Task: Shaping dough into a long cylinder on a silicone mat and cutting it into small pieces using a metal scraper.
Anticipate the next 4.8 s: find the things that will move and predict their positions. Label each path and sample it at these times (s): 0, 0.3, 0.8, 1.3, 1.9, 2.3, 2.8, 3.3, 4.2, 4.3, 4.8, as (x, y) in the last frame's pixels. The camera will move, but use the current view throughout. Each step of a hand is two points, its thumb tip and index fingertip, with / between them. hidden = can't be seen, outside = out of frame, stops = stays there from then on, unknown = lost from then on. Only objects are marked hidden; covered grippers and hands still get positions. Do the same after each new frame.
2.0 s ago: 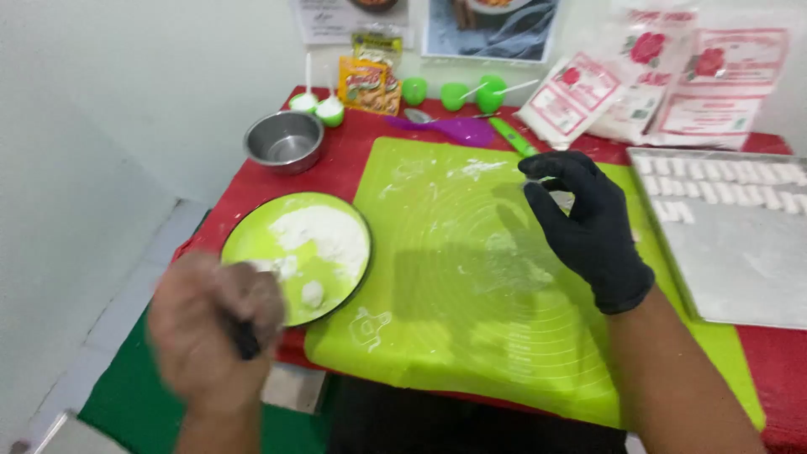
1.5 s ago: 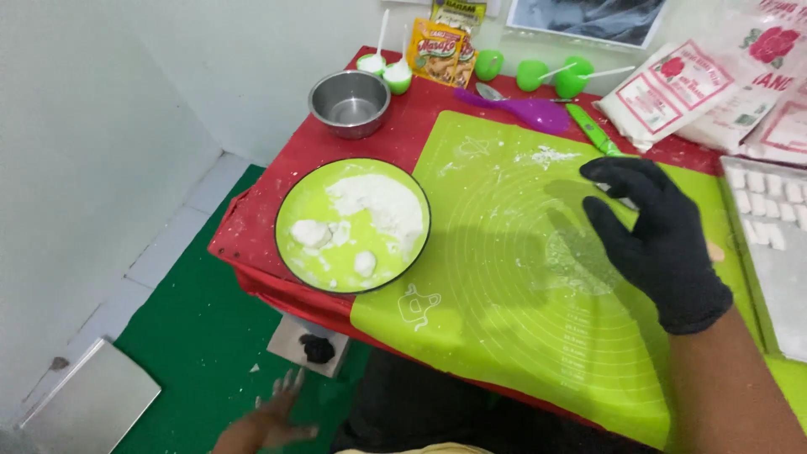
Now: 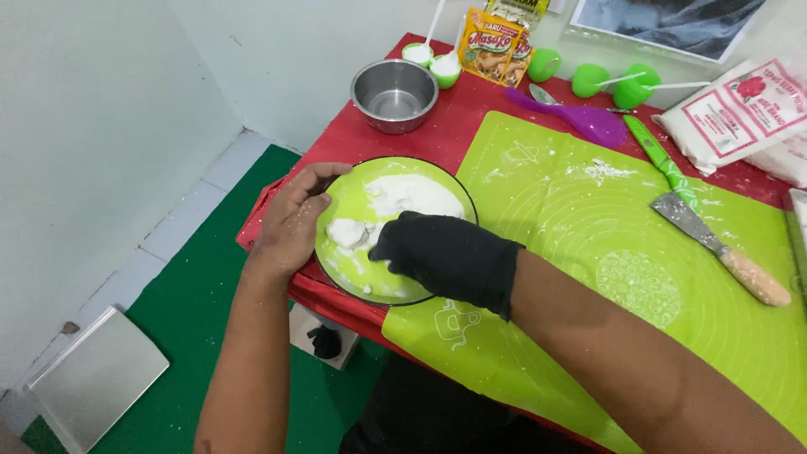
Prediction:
small white dough piece: hidden (415, 229) (506, 231) (588, 234) (580, 233) (582, 231) (573, 205) (546, 180) (483, 113) (467, 110) (445, 123)
small steel bowl: (393, 95) (393, 95) (393, 95) (393, 95) (409, 107) (448, 111) (445, 115) (446, 118) stops
left hand: (316, 201)/(343, 170) (318, 203)/(344, 171) (322, 201)/(347, 172) (343, 131)/(346, 128) (375, 102)/(376, 106) (410, 107)/(405, 118) (375, 146)/(381, 153) (416, 105)/(413, 125) (397, 115)/(408, 104) stops
right hand: (385, 270)/(376, 260) (394, 248)/(391, 225) (580, 171)/(571, 213) (563, 236)/(564, 219) (564, 235)/(560, 223) (565, 237)/(562, 223) (561, 202)/(555, 192) (536, 178)/(527, 170) (478, 111)/(467, 106) (466, 111)/(452, 103) (446, 123)/(434, 114)

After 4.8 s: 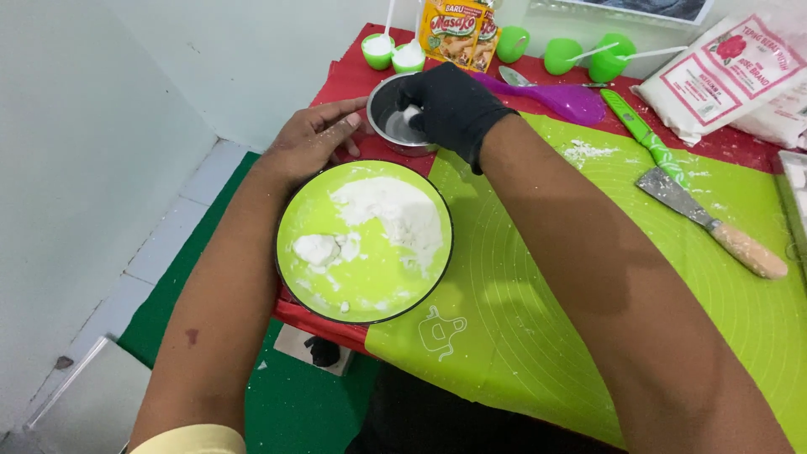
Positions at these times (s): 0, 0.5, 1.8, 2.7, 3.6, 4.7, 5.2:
small white dough piece: (412, 116) (429, 86) hidden (592, 253) (588, 250) (589, 250) (598, 245)
small steel bowl: (403, 115) (403, 115) (403, 115) (403, 115) (419, 112) (455, 126) (462, 140)
green plate with flour: (364, 241) (364, 241) (364, 241) (361, 241) (337, 219) stops
left hand: (356, 119)/(368, 100) (357, 118)/(371, 102) (309, 84)/(326, 95) (451, 264)/(453, 231) (422, 138)/(413, 138) (453, 158)/(450, 159) (546, 198)/(540, 171)
right hand: (413, 116)/(399, 108) (421, 97)/(411, 83) (533, 123)/(546, 175) (580, 263)/(575, 245) (575, 256)/(570, 238) (578, 255)/(571, 240) (582, 260)/(568, 237)

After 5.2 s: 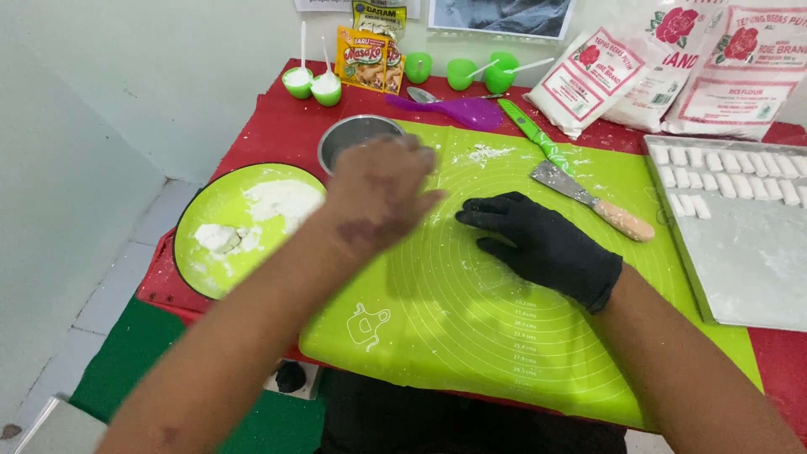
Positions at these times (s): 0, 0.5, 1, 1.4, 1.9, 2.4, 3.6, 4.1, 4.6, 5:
small white dough piece: (489, 229) (495, 223) (510, 227) (493, 242) (500, 251) (510, 226) (517, 199) (536, 185) (514, 200) (498, 169)
left hand: (435, 193)/(429, 171) (475, 193)/(489, 186) (484, 192)/(496, 193) (481, 195)/(495, 199) (472, 188)/(488, 189) (479, 187)/(492, 194) (463, 145)/(497, 148) (487, 167)/(510, 174) (509, 217)/(507, 190) (500, 180)/(497, 165)
right hand: (477, 244)/(464, 225) (493, 231)/(481, 219) (504, 241)/(502, 219) (493, 251)/(483, 234) (496, 263)/(487, 244) (495, 234)/(487, 219) (504, 196)/(501, 188) (518, 189)/(521, 173) (499, 217)/(512, 183) (652, 154)/(583, 101)

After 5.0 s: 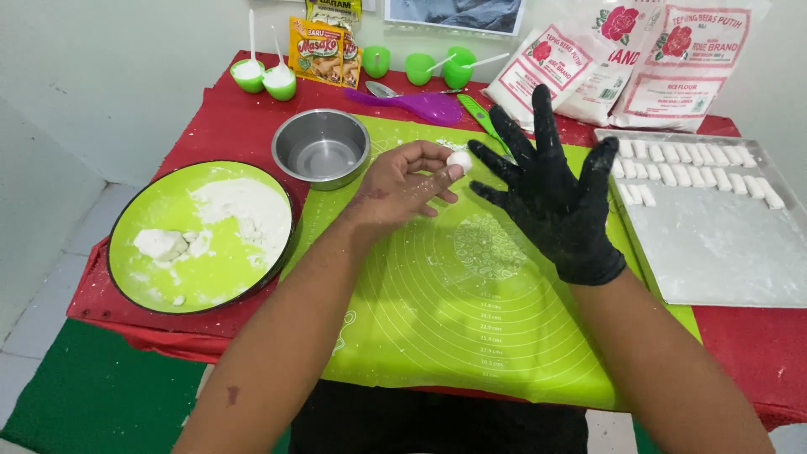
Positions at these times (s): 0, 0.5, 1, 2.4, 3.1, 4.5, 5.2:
small white dough piece: (459, 161) (475, 186) hidden hidden hidden (474, 270) hidden
left hand: (461, 173)/(458, 158) (463, 168)/(466, 186) (417, 141)/(479, 141) (393, 123)/(452, 113) (418, 123)/(442, 110) (379, 284)/(372, 242) (377, 282)/(373, 242)
right hand: (604, 143)/(538, 92) (462, 197)/(470, 166) (427, 226)/(428, 166) (537, 139)/(522, 198) (500, 149)/(504, 203) (465, 279)/(447, 265) (460, 247)/(436, 213)

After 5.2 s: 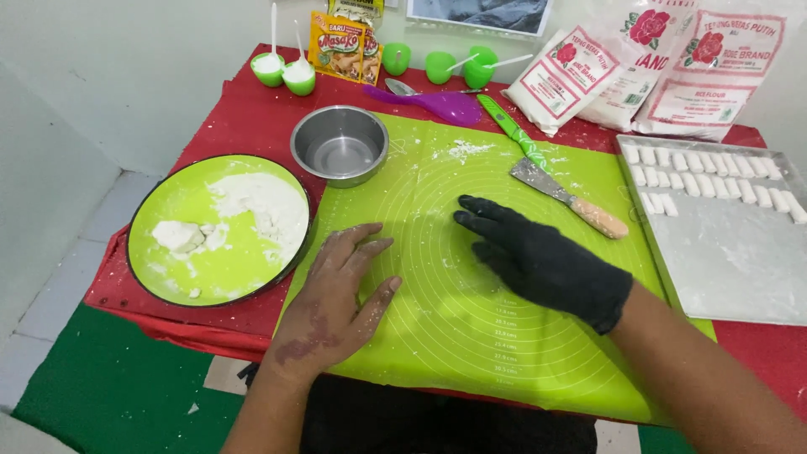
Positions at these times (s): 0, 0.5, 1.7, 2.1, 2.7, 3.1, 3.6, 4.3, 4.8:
right hand: (479, 252)/(455, 215) (505, 283)/(480, 265) (496, 300)/(484, 237) (534, 272)/(554, 200) (527, 281)/(509, 247) (448, 248)/(436, 193) (460, 262)/(448, 204) (425, 224)/(415, 175) (442, 229)/(424, 186)

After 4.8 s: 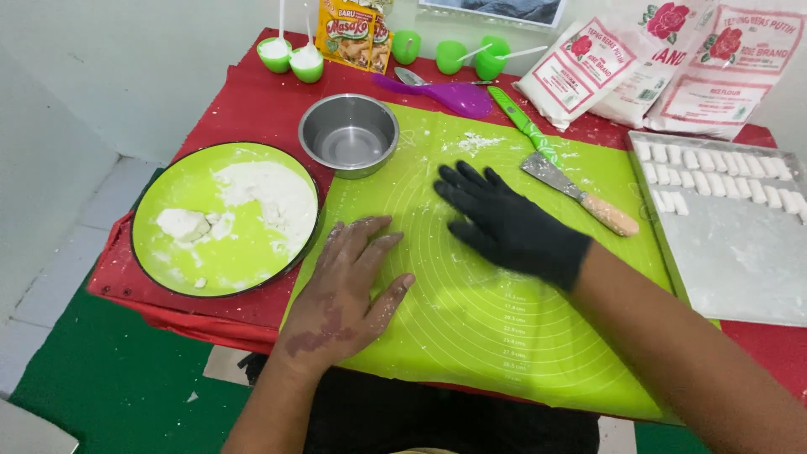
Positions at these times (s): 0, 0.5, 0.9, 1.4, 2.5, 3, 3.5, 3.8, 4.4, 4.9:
small white dough piece: hidden (507, 251) hidden hidden hidden (525, 251) (487, 219) (470, 204) (498, 226) (493, 232)
left hand: (408, 283)/(401, 237) (408, 282)/(401, 240) (409, 282)/(402, 238) (407, 282)/(399, 236) (380, 258)/(386, 213) (389, 267)/(388, 221) (390, 267)/(391, 225) (382, 258)/(394, 224) (388, 262)/(399, 228) (385, 259)/(399, 228)
right hand: (453, 224)/(436, 179) (514, 279)/(500, 226) (418, 183)/(413, 144) (475, 266)/(460, 205) (441, 214)/(432, 159) (556, 309)/(538, 238) (411, 204)/(417, 153) (424, 125)/(421, 113) (518, 248)/(519, 194) (478, 242)/(475, 218)

